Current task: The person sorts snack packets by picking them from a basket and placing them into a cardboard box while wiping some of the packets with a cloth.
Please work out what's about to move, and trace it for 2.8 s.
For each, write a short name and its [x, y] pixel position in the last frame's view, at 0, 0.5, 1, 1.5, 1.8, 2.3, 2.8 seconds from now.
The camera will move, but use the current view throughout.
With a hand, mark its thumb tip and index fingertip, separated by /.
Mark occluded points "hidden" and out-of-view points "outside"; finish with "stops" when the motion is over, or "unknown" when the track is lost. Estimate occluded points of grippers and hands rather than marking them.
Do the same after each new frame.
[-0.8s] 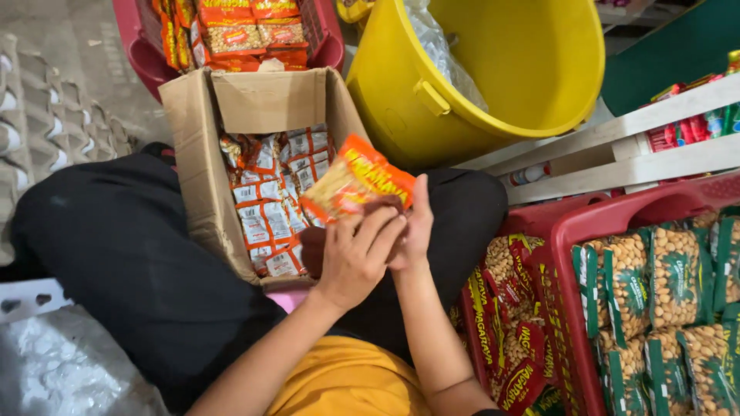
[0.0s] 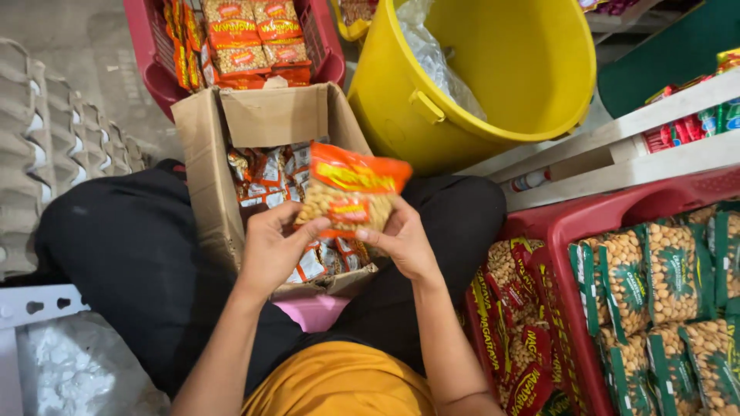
orange Nagaraya snack packet: [350, 192] [355, 194] [361, 209] [367, 217] [360, 219] [340, 205] [354, 214]
left hand: [325, 222]/[323, 214] [339, 224]/[338, 213] [348, 232]/[343, 203] [341, 221]/[343, 211] [336, 210]/[335, 209] [337, 216]/[330, 197] [344, 218]/[340, 203]

